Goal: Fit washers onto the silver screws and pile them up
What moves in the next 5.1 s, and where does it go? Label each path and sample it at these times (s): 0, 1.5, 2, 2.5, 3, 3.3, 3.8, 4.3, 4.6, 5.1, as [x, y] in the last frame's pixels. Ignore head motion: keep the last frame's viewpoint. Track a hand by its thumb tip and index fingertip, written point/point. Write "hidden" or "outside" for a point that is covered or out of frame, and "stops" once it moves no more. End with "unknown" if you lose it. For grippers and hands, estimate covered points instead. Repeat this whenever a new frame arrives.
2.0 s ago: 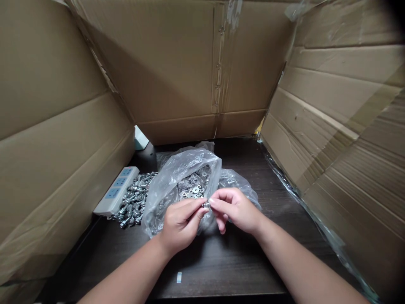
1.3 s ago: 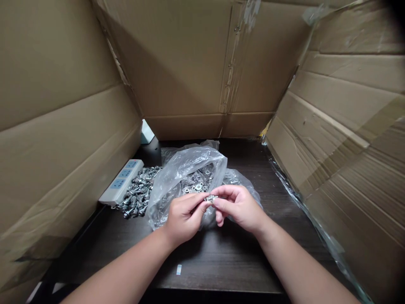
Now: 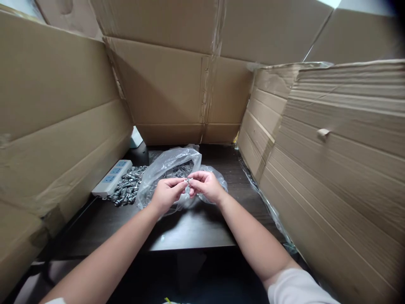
silver screw with washers and nut: [188, 181] [179, 193] [179, 196] [182, 195] [180, 196] [181, 194] [183, 194] stops
left hand: [188, 183]/[190, 182] [177, 197]/[181, 191] [178, 198]/[181, 192] [181, 199]/[184, 192] [181, 199]/[184, 192] [181, 197]/[183, 191] [186, 197]/[186, 196] [187, 198]/[187, 197] [186, 196]/[186, 196] [188, 198]/[188, 200]
right hand: [188, 183]/[188, 180] [178, 191]/[180, 191] [178, 198]/[180, 198] [180, 194]/[182, 193] [180, 199]/[181, 197] [179, 195]/[182, 195] [181, 195]/[185, 196] [181, 191]/[190, 199] [184, 199]/[183, 193] [183, 200]/[185, 197]

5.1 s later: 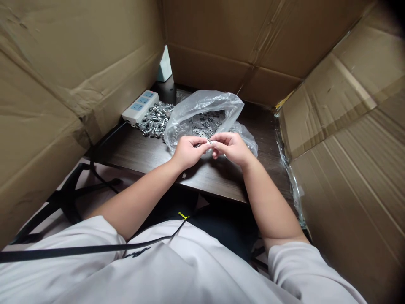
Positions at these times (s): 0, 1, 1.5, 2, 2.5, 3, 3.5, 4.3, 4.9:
silver screw with washers and nut: [209, 142] [211, 143] [224, 135] [232, 162] [228, 149] [224, 139] stops
left hand: [214, 145]/[212, 147] [214, 145]/[212, 149] [223, 135]/[223, 139] [230, 161]/[223, 163] [227, 160]/[222, 170] [224, 139]/[224, 146] [222, 138]/[218, 145] stops
right hand: [210, 144]/[210, 143] [211, 144]/[211, 143] [223, 126]/[223, 141] [237, 139]/[230, 151] [232, 144]/[231, 158] [228, 143]/[227, 135] [225, 141]/[223, 137] [225, 139]/[224, 141] [225, 138]/[223, 138]

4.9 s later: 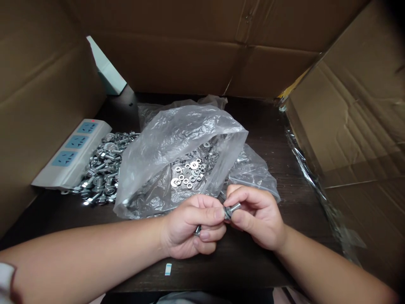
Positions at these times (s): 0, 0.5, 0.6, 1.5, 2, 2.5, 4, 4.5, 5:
silver screw with washers and nut: [230, 210] [232, 213] [231, 213] [234, 221] [234, 220] [234, 216] [239, 241] [95, 183] hidden
handful of silver screws: [197, 230] [198, 231] [197, 231] [198, 234] [199, 234] [200, 234] [198, 259] [199, 249] [201, 241]
left hand: [225, 214]/[220, 220] [226, 215]/[223, 221] [226, 216]/[222, 222] [225, 220]/[224, 226] [226, 223]/[224, 225] [229, 221]/[225, 226] [232, 248]/[225, 245] [89, 198]/[93, 209] [83, 169]/[91, 175]
right hand: [233, 216]/[227, 212] [237, 220]/[227, 212] [235, 221]/[229, 213] [236, 233]/[232, 221] [240, 228]/[227, 218] [242, 243]/[230, 211] [252, 212]/[224, 198] [241, 216]/[219, 203] [236, 223]/[218, 210]

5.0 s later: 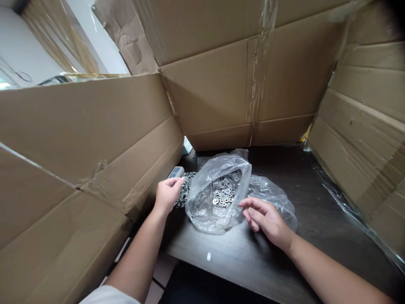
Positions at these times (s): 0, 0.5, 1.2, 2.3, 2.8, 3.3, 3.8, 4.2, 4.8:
silver screw: hidden hidden hidden [232, 214] [223, 217] [221, 215] [211, 203] stops
handful of silver screws: [229, 220] [230, 219] [231, 227] [215, 215] [206, 221] [205, 220] [200, 216] [199, 216] [201, 225]
silver washer: hidden hidden hidden hidden hidden hidden [218, 195] [208, 200] [208, 203]
left hand: [187, 180]/[186, 184] [233, 192]/[241, 202] [237, 203]/[244, 210] [229, 213]/[232, 212] [218, 216]/[223, 214] [217, 214]/[223, 212] [210, 206]/[212, 203] [208, 206]/[210, 202] [207, 204]/[205, 208]
right hand: [246, 210]/[240, 208] [239, 216]/[237, 215] [240, 227]/[242, 235] [241, 218]/[233, 212] [217, 198]/[216, 201] [217, 205]/[217, 205] [218, 195]/[217, 192] [213, 203]/[209, 203] [221, 202]/[217, 204]

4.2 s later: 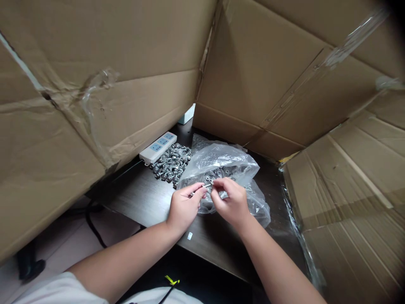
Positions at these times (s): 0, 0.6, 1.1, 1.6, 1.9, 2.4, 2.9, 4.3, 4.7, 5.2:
silver screw: [208, 186] [210, 186] [211, 187] [209, 184] [210, 184] [212, 188] [214, 187] [243, 188] stops
handful of silver screws: [191, 195] [194, 205] [195, 206] [195, 205] hidden hidden hidden hidden hidden hidden
silver washer: [212, 183] [208, 186] [209, 186] [207, 184] [206, 184] hidden hidden [242, 187] stops
small silver nut: hidden hidden hidden hidden [215, 184] [216, 187] [218, 186] [248, 190] stops
left hand: [207, 188]/[205, 184] [206, 186]/[203, 190] [208, 188]/[206, 191] [207, 187]/[205, 188] [208, 187]/[205, 183] [213, 190]/[208, 185] [214, 191]/[210, 186] [240, 189]/[246, 188] stops
right hand: [216, 188]/[212, 187] [216, 188]/[211, 189] [206, 194]/[206, 197] [210, 187]/[208, 192] [215, 186]/[213, 196] [216, 189]/[210, 196] [220, 188]/[216, 189] [248, 195]/[246, 186] [252, 187]/[243, 191] [248, 194]/[248, 184]

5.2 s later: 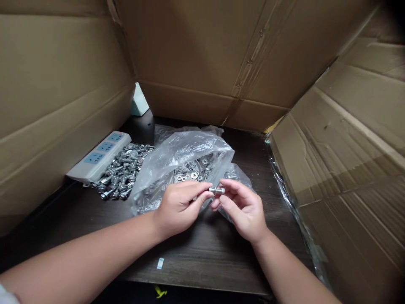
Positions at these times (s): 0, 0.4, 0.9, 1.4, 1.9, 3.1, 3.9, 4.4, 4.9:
right hand: [222, 199]/[220, 183] [222, 194]/[216, 201] [221, 198]/[221, 183] [227, 190]/[215, 194] [219, 198]/[215, 190] [225, 190]/[217, 204] [223, 195]/[215, 203] [222, 201]/[222, 182] [218, 200]/[214, 197]

